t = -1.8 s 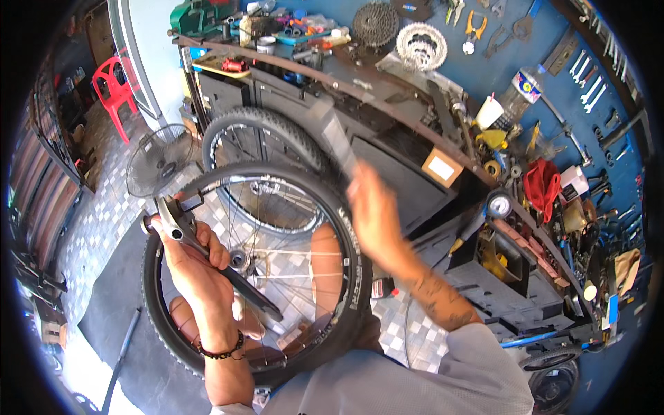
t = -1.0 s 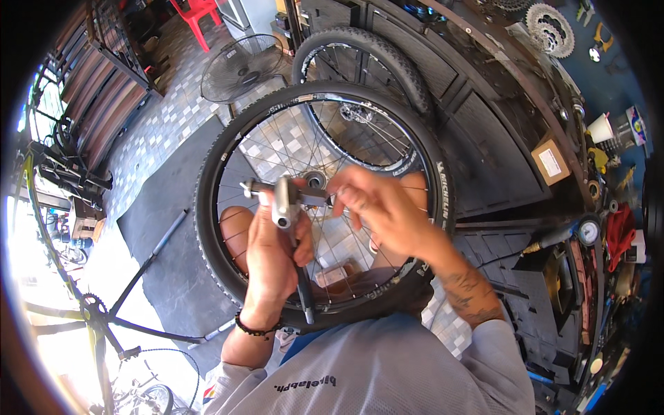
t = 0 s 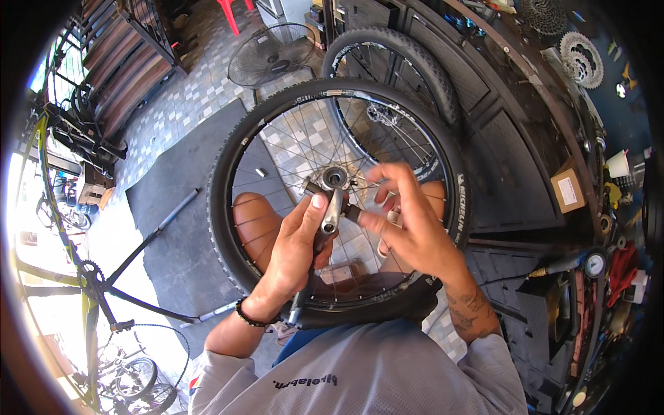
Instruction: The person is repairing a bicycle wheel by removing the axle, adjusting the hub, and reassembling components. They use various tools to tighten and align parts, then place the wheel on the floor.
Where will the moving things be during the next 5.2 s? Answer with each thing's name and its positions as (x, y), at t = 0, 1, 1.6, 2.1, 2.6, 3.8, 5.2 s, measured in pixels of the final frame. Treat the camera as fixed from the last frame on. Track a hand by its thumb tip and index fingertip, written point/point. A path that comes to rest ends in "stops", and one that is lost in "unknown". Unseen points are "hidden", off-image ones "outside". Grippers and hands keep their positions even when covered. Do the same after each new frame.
Michelin bicycle wheel with brake rotor: (337, 197) (337, 197) (337, 197) (272, 225) (274, 267) (292, 182) (178, 34)
large black-handled adjustable wrench: (314, 254) (270, 282) (241, 306) (268, 329) (304, 381) hidden (121, 233)
dark cylindrical bearing puller collet: (337, 205) (283, 269) (249, 285) (271, 320) hidden hidden hidden
small silver spacer sleeve: (260, 173) (260, 173) (260, 173) (260, 173) hidden (544, 55) hidden
left hand: (315, 198)/(341, 209) (269, 257)/(292, 267) (229, 277)/(259, 282) (259, 316)/(280, 323) (285, 371)/(302, 369) (217, 300)/(215, 291) (68, 228)/(78, 210)
right hand: (359, 213)/(365, 175) (532, 44)/(529, 39) (477, 40)/(474, 24) (339, 138)/(339, 134) (283, 178)/(279, 176) (539, 55)/(549, 50) (464, 9)/outside

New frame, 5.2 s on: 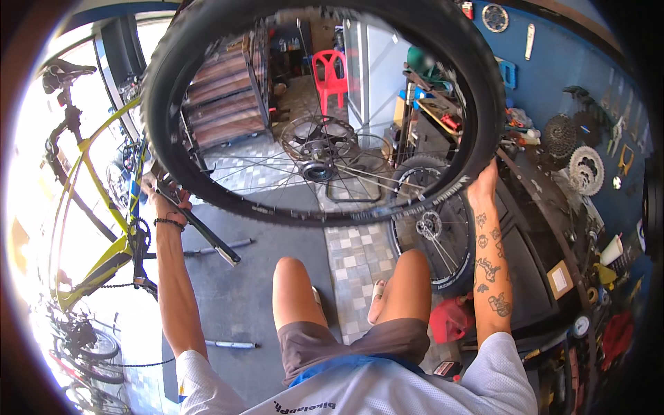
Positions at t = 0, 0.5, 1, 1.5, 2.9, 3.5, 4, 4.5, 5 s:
Michelin bicycle wheel with brake rotor: (324, 119) (343, 263) (359, 274) stops
large black-handled adjustable wrench: (195, 223) (234, 257) (237, 266) (252, 271) (320, 340) (316, 324) (331, 324) stops
dark cylindrical bearing puller collet: hidden hidden hidden (247, 250) (438, 263) (382, 244) (366, 234) stops
left hand: (153, 184)/(171, 180) (192, 227)/(201, 223) (224, 256)/(234, 255) (247, 244)/(258, 256) (394, 340)/(375, 320) (375, 310)/(367, 293) (362, 244)/(361, 237) stops
right hand: (489, 149)/(473, 140) (452, 229)/(439, 231) (457, 255)/(461, 251) (382, 275)/(378, 269) (450, 268)/(440, 263) (386, 245)/(388, 240) (364, 237)/(368, 229) (356, 234)/(369, 223) (367, 236)/(373, 226)

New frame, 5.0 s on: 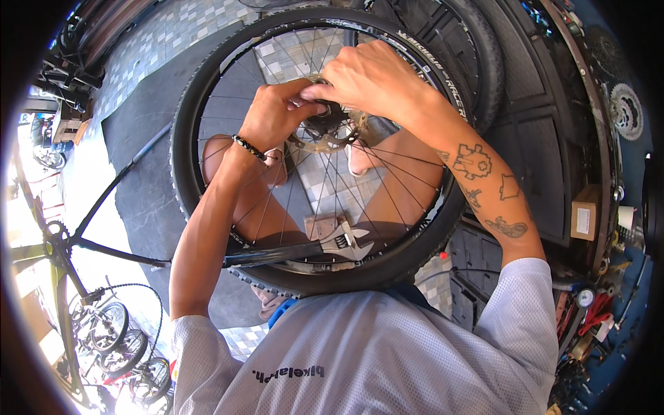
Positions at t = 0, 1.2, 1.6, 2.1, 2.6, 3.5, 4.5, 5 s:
large black-handled adjustable wrench: (299, 250) (292, 249) (257, 186) (262, 174) (255, 170) (252, 167) (253, 134) (252, 135)
dark cylindrical bearing puller collet: (324, 95) (321, 96) (319, 97) (318, 94) (311, 97) (299, 103) (311, 91) (310, 92)
left hand: (320, 108)/(316, 93) (319, 250)/(320, 226) (271, 137)/(275, 166) (307, 117)/(290, 154) (286, 118)/(290, 133) (286, 116)/(289, 135) (289, 114)/(284, 126) (290, 114)/(284, 126)
right hand: (329, 95)/(339, 75) (309, 90)/(336, 81) (305, 96)/(333, 85) (303, 93)/(329, 81) (282, 103)/(294, 93) (608, 153)/(613, 151) (372, 84)/(374, 76) (365, 85)/(366, 76)

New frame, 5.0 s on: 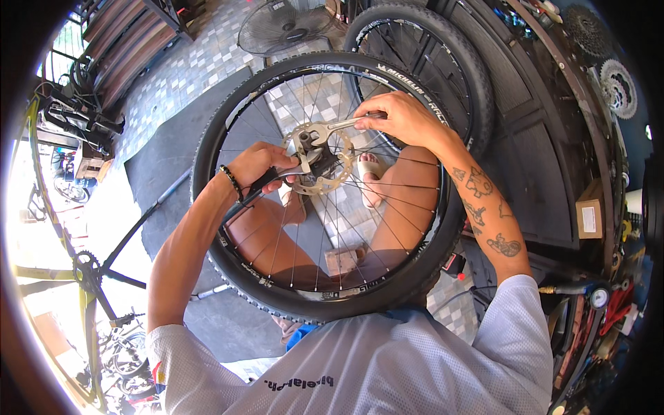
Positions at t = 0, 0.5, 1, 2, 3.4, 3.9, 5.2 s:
Michelin bicycle wheel with brake rotor: (327, 183) (327, 183) (327, 183) (327, 183) (344, 183) (346, 178) (325, 186)
large black-handled adjustable wrench: (265, 182) (264, 180) (263, 182) (284, 218) (589, 114) (580, 116) hidden
small silver adjustable wrench: (340, 124) (338, 122) (333, 124) (337, 180) (611, 108) hidden hidden
left hand: (295, 161)/(292, 172) (295, 158)/(291, 171) (295, 160)/(292, 171) (306, 164)/(303, 173) (242, 179)/(256, 156) (232, 192)/(249, 180) (353, 177)/(366, 145)
right hand: (357, 128)/(359, 118) (354, 124)/(355, 114) (347, 126)/(349, 117) (338, 180)/(330, 191) (596, 96)/(602, 108) (593, 117)/(597, 123) unknown

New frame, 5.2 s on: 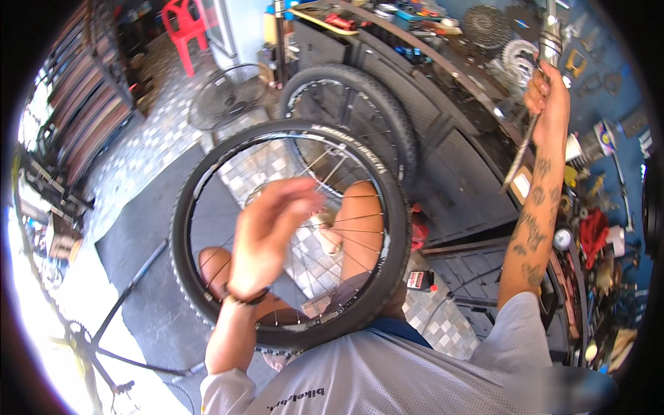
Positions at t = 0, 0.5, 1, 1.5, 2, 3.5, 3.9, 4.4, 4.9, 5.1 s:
dark cylindrical bearing puller collet: (268, 201) (268, 201) (268, 201) hidden hidden (275, 211) (261, 201) (237, 184) (289, 262) (309, 289)
slide hammer rod with steel weight: (543, 78) (217, 81) (225, 106) (233, 138) (237, 151) (242, 156) (231, 155) (147, 112) (154, 248) (167, 291)
left hand: (302, 210)/(308, 188) (259, 169)/(266, 163) (258, 178)/(261, 170) (270, 188)/(254, 169) (274, 182)/(264, 173) (272, 185)/(265, 185) (271, 180)/(263, 184) (165, 77)/(170, 89) unknown
right hand: (546, 64)/(530, 64) (184, 100)/(190, 83) (199, 124)/(204, 109) (234, 187)/(235, 162) (236, 166)/(225, 137) (218, 135)/(225, 127) (227, 127)/(232, 127) (285, 188)/(286, 176) (281, 207)/(259, 239) (297, 279)/(285, 308)

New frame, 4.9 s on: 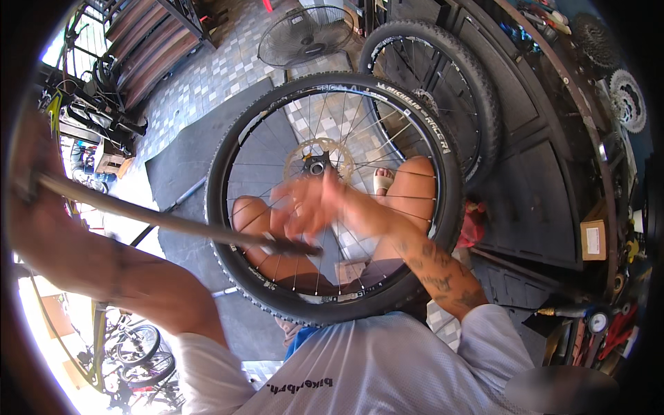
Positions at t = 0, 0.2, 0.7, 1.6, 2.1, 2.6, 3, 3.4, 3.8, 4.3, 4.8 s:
large black-handled adjustable wrench: hidden hidden hidden (602, 139) (602, 139) (602, 139) (602, 139) (602, 139) (612, 146) (356, 203) (351, 245)
dark cylindrical bearing puller collet: (321, 245) (334, 275) (328, 260) (305, 242) (623, 251) hidden hidden hidden hidden (377, 199) (419, 160)
slide hammer rod with steel weight: (182, 191) (191, 235) (211, 239) (251, 184) hidden hidden (644, 224) hidden hidden hidden hidden
right hand: (328, 177)/(297, 204) (325, 259)/(306, 282) (323, 273)/(330, 254) (293, 261)/(281, 209) (620, 237)/(629, 206) (640, 214)/(639, 222) (624, 219)/(621, 223) (611, 131)/(615, 155) (603, 121)/(612, 137) (369, 205)/(398, 169) (417, 174)/(418, 134)

